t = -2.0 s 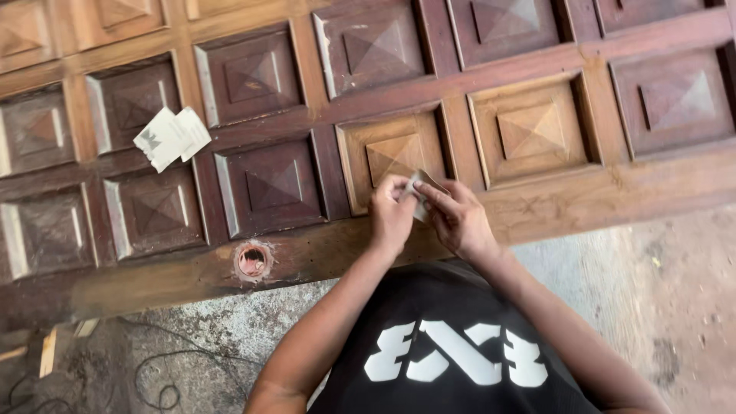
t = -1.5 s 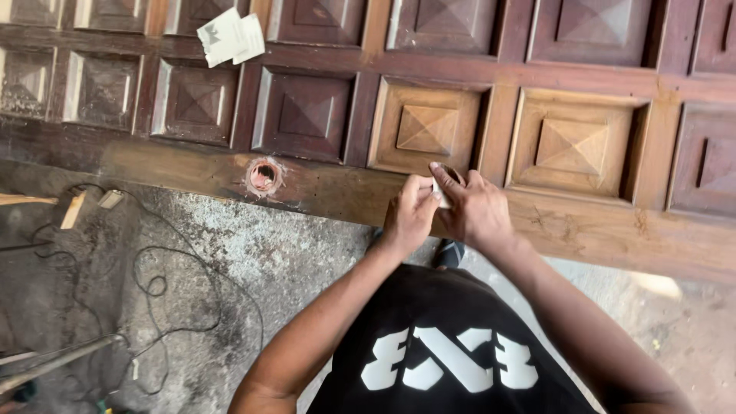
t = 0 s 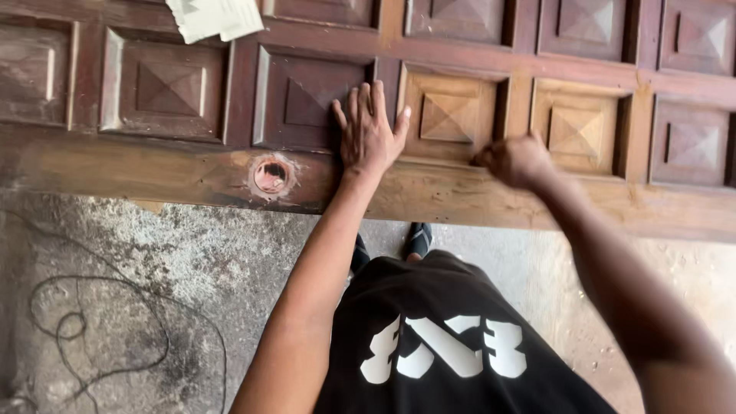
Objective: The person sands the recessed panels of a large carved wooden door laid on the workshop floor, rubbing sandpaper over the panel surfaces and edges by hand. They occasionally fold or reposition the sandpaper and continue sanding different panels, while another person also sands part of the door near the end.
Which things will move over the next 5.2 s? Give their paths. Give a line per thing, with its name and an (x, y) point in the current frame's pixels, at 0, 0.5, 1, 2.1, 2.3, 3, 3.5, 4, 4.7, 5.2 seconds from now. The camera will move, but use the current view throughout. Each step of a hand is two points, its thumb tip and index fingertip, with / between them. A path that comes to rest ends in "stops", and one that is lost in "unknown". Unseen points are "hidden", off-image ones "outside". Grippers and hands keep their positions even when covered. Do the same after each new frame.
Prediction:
small folded piece of sandpaper: (478, 159) (440, 136) (474, 141) (443, 123) (431, 132) (429, 132) (436, 110) (436, 108) (420, 104) (472, 132)
right hand: (475, 148)/(477, 152) (442, 152)/(463, 167) (464, 147)/(458, 131) (439, 139)/(434, 120) (431, 129)/(428, 110) (421, 128)/(420, 111) (437, 128)/(440, 110) (441, 119)/(439, 103) (438, 134)/(429, 104) (472, 135)/(472, 108)

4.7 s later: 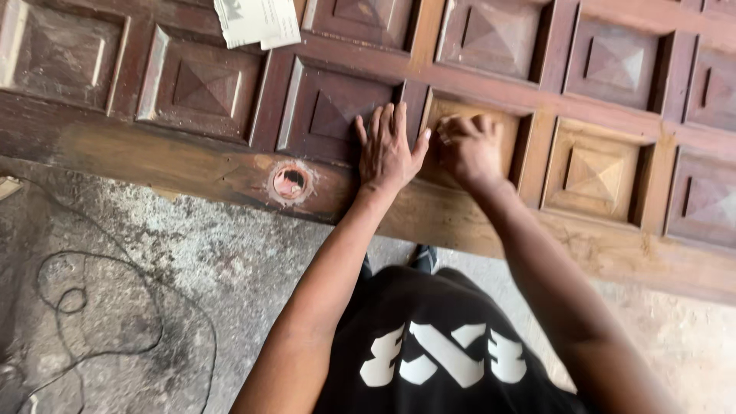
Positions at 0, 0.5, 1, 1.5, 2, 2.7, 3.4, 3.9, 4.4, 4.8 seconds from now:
small folded piece of sandpaper: (443, 129) (491, 162) (511, 192) (524, 127) (518, 186) (514, 181) (524, 190) (508, 162) (516, 128) (442, 106)
left hand: (426, 132)/(400, 102) (427, 133)/(400, 103) (428, 133)/(401, 103) (430, 130)/(404, 101) (430, 128)/(402, 100) (430, 129)/(400, 102) (430, 131)/(404, 102) (430, 128)/(404, 99) (418, 128)/(388, 97) (395, 128)/(362, 100)
right hand: (457, 160)/(451, 130) (491, 165)/(494, 139) (509, 189)/(514, 190) (527, 149)/(526, 136) (515, 177)/(522, 181) (506, 166)/(518, 167) (526, 183)/(554, 199) (506, 150)/(525, 172) (519, 138)/(511, 119) (466, 114)/(457, 108)

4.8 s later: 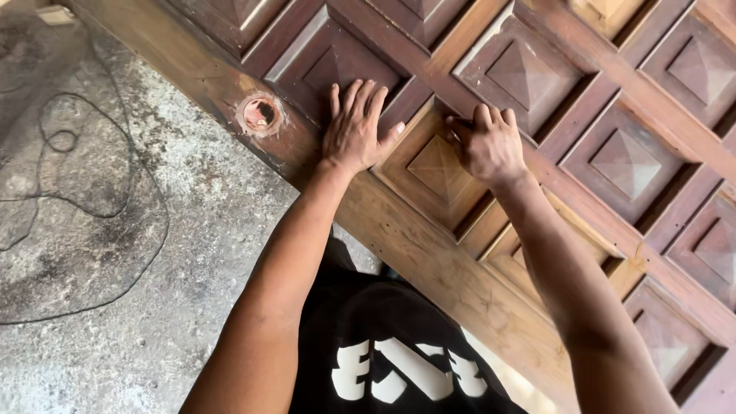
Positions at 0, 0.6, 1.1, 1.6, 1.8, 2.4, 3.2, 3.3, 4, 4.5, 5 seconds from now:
small folded piece of sandpaper: (453, 129) (528, 166) (455, 135) (460, 138) (461, 142) (471, 152) (477, 158) (493, 173) (471, 146) (431, 125) (466, 147)
left hand: (399, 126)/(381, 85) (395, 120)/(371, 82) (396, 123)/(369, 84) (396, 127)/(370, 90) (398, 128)/(372, 90) (389, 122)/(368, 86) stops
right hand: (470, 147)/(466, 138) (550, 172)/(548, 159) (475, 129)/(479, 123) (454, 122)/(473, 122) (460, 127)/(476, 124) (461, 128)/(477, 133) (465, 133)/(482, 139) (487, 139)/(500, 149) (462, 110)/(475, 123) (441, 110)/(457, 115) (453, 126)/(475, 133)

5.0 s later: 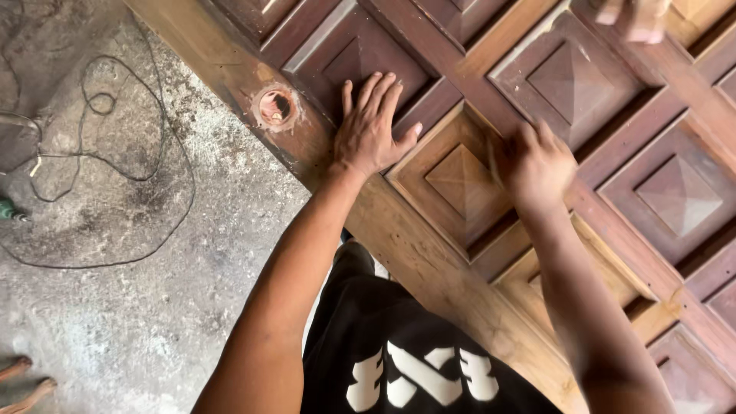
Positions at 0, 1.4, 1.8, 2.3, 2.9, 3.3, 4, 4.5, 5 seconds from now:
small folded piece of sandpaper: (496, 155) (608, 200) (488, 246) (479, 151) (515, 173) (516, 175) (516, 166) (533, 178) (521, 173)
left hand: (415, 124)/(395, 81) (415, 114)/(400, 72) (487, 270)/(490, 237) (475, 151)/(482, 146) (519, 170)/(521, 170) (530, 187)/(527, 182) (529, 179)/(527, 175) (540, 173)/(536, 169) (517, 171)/(511, 162)
right hand: (485, 130)/(509, 141) (627, 188)/(634, 200) (505, 249)/(507, 252) (513, 250)/(537, 248) (515, 255)/(551, 260) (521, 258)/(553, 262) (520, 257)/(560, 266) (520, 259)/(562, 265) (516, 261)/(552, 270)

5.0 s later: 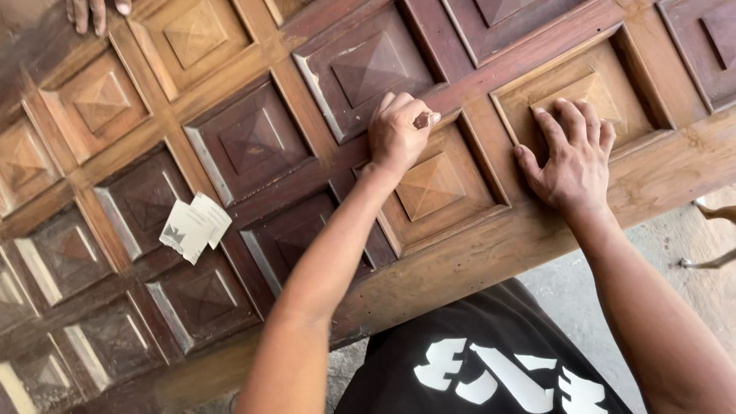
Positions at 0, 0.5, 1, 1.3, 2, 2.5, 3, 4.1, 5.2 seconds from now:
small folded piece of sandpaper: (428, 120) (421, 129) (455, 120) (432, 125) (412, 133) (452, 113) (414, 132) (444, 116) (442, 117)
left hand: (425, 123)/(414, 128) (447, 114)/(432, 120) (433, 116)/(432, 125) (428, 111)/(425, 120) (423, 122)/(415, 123) (432, 114)/(427, 117) (427, 119)/(420, 124) (435, 113)/(428, 118) (422, 113)/(422, 119)
right hand: (518, 149)/(541, 115) (517, 146)/(539, 107) (517, 143)/(539, 105) (518, 139)/(542, 98) (516, 138)/(540, 99) (518, 136)/(542, 97) (516, 135)/(539, 95) (520, 134)/(544, 94) (516, 137)/(538, 97)

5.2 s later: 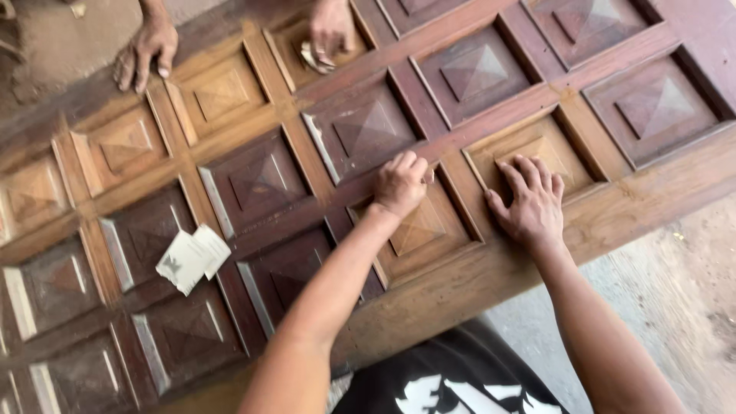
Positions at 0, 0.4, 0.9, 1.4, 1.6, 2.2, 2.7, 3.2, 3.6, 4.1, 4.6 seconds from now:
small folded piece of sandpaper: (427, 176) (432, 171) (361, 209) (425, 249) (419, 260) (395, 186) (358, 204) (357, 201) (366, 203) (377, 208) (375, 279)
left hand: (409, 172)/(409, 177) (424, 168)/(420, 170) (361, 207)/(354, 205) (428, 254)/(417, 248) (430, 266)/(429, 254) (362, 270)/(323, 279) (366, 272)/(326, 282) (364, 271)/(326, 281) (366, 270)/(326, 279) (371, 283)/(341, 280) (356, 286)/(318, 287)
right hand: (489, 193)/(505, 162) (489, 193)/(503, 164) (481, 196)/(493, 166) (435, 239)/(407, 229) (450, 280)/(413, 256) (402, 193)/(381, 191) (399, 184)/(386, 182) (404, 180)/(391, 179) (378, 198)/(368, 195) (374, 212)/(377, 206) (361, 273)/(351, 268)

